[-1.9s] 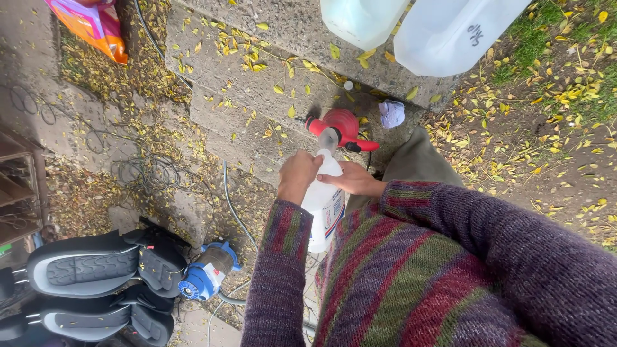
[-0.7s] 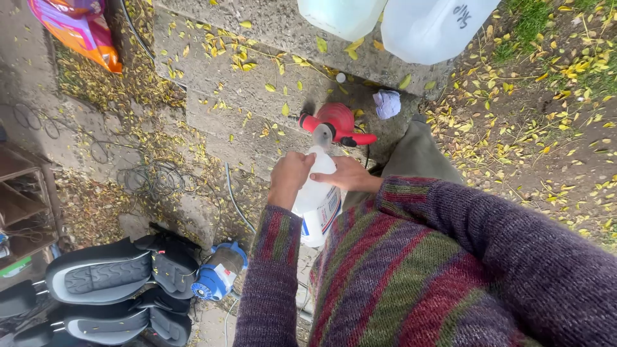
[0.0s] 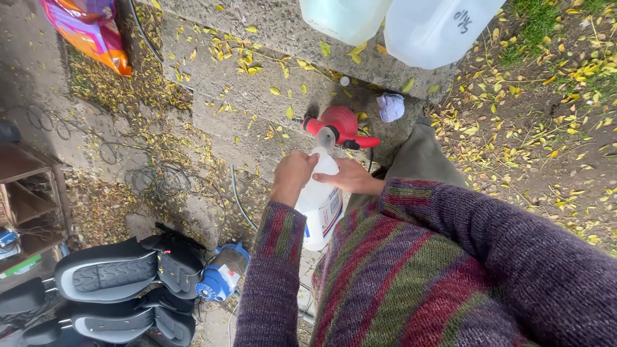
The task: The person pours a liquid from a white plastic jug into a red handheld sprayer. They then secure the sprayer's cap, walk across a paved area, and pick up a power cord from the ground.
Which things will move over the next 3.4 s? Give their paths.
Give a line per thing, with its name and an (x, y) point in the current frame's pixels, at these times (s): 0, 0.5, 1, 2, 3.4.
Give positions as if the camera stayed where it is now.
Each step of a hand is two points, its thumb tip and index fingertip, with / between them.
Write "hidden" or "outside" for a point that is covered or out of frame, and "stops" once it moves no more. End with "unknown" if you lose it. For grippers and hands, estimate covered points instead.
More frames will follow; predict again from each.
left hand: (317, 157)/(310, 165) (316, 156)/(308, 167) (318, 156)/(308, 165) (317, 156)/(309, 166) (301, 175)/(293, 174)

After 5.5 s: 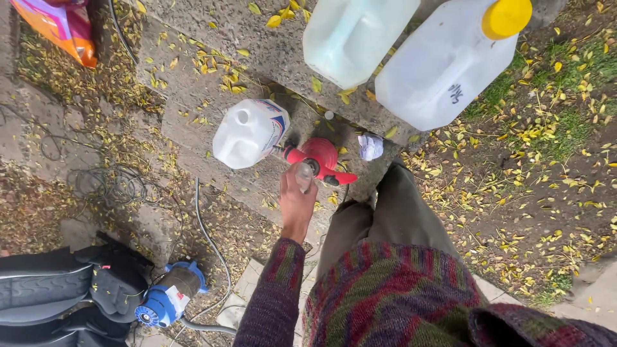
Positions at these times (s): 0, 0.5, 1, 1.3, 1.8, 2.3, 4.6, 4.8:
red handheld sprayer: (319, 159) (319, 159) (319, 159) (319, 159) (321, 164) (236, 256) (211, 321) (228, 326)
small translucent funnel: (304, 174) (223, 130) (232, 118) stops
white hand-rolled cigarette: hidden hidden (388, 314) (432, 292) (410, 286) (400, 248) hidden hidden
left hand: (313, 181)/(296, 161) (240, 138)/(209, 112) (254, 135)/(211, 114) (318, 194)/(305, 193) (346, 179)/(345, 179) (250, 262)/(258, 265) (235, 330)/(242, 331) (253, 339)/(257, 340)

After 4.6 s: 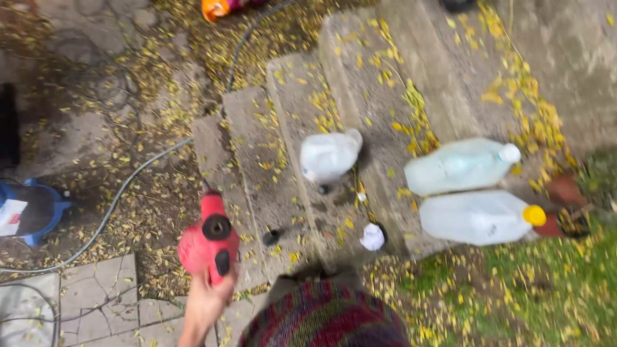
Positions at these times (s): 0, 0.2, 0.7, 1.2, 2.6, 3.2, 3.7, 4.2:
red handheld sprayer: (211, 245) (199, 267) (279, 258) (345, 287) outside outside outside outside
round black screw cap: (325, 189) (325, 189) (325, 189) (325, 189) outside outside outside outside
left hand: (235, 268)/(233, 275) (224, 294)/(220, 299) (279, 301)/(275, 283) (268, 238)/(267, 228) outside outside outside outside
right hand: outside (237, 270)/(223, 232) (274, 287)/(278, 271) (342, 312)/(343, 311) outside outside outside outside

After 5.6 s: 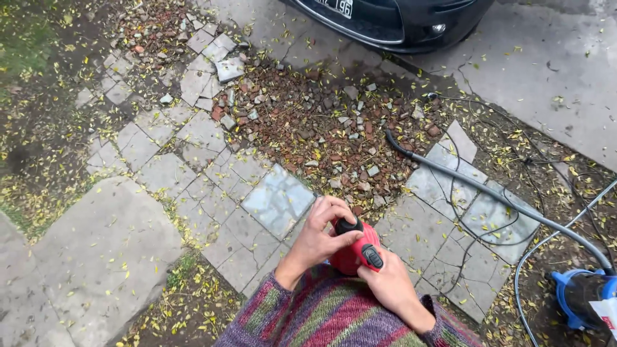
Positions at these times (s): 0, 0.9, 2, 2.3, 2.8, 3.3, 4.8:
red handheld sprayer: (355, 247) (373, 223) (381, 220) (381, 217) (385, 219) (385, 218) (474, 228)
round black screw cap: (348, 227) (368, 200) (382, 198) (381, 192) (384, 191) (391, 185) (530, 220)
left hand: (359, 233)/(348, 220) (383, 208)/(378, 189) (389, 201)/(397, 194) (390, 198)/(392, 184) (391, 200)/(395, 192) (398, 192)/(409, 185) (536, 241)/(545, 238)
right hand: (361, 270)/(364, 260) (379, 245)/(379, 240) (387, 242)/(389, 236) (387, 241)/(386, 234) (390, 241)/(390, 234) (394, 235)/(396, 237) (468, 247)/(475, 241)

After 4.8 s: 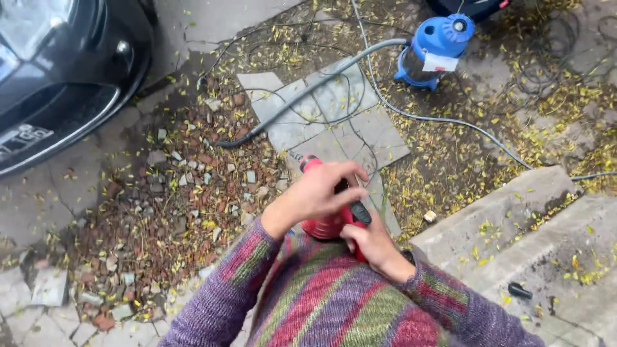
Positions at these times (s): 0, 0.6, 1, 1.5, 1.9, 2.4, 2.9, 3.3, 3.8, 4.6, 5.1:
red handheld sprayer: (330, 210) (338, 209) (333, 200) (350, 189) (355, 189) (352, 202) (345, 212) (359, 203) (350, 207) (295, 197) (128, 260)
round black screw cap: (340, 185) (350, 181) (344, 171) (358, 158) (359, 164) (352, 175) (340, 188) (357, 172) (349, 176) (272, 188) (101, 270)
left hand: (360, 196)/(361, 182) (369, 191)/(366, 179) (359, 179)/(361, 170) (373, 161)/(378, 150) (367, 168)/(380, 162) (373, 173)/(362, 168) (352, 181)/(352, 182) (378, 168)/(372, 164) (368, 173)/(351, 176) (268, 214)/(263, 217) (130, 261)/(147, 246)
right hand: (344, 230)/(342, 215) (348, 229)/(344, 222) (343, 219)/(338, 213) (359, 206)/(357, 200) (369, 210)/(363, 204) (361, 218)/(359, 217) (367, 232)/(359, 225) (370, 214)/(358, 206) (369, 223)/(357, 217) (307, 236)/(291, 218) (168, 277)/(139, 250)

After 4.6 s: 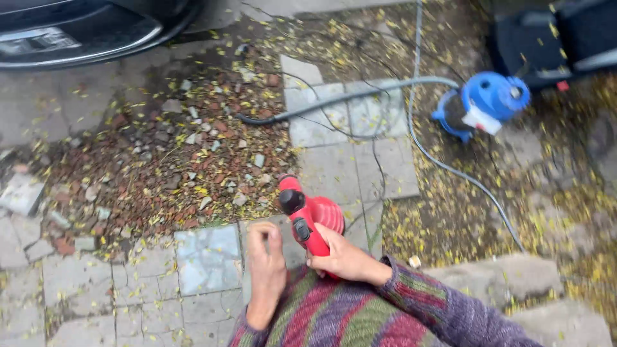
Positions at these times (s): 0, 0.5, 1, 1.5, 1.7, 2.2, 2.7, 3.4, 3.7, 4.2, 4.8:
red handheld sprayer: (310, 218) (115, 221) outside outside outside outside outside outside outside outside outside
round black screw cap: (290, 200) (83, 221) outside outside outside outside outside outside outside outside outside
black power cord: (380, 173) (380, 173) (266, 168) (100, 161) (11, 156) outside outside outside outside outside outside
left hand: (276, 225)/(269, 224) (118, 226)/(140, 213) outside outside outside outside outside outside outside outside outside
right hand: (309, 264)/(298, 238) (150, 252)/(130, 214) outside outside (27, 139)/(47, 136) outside outside outside outside outside outside

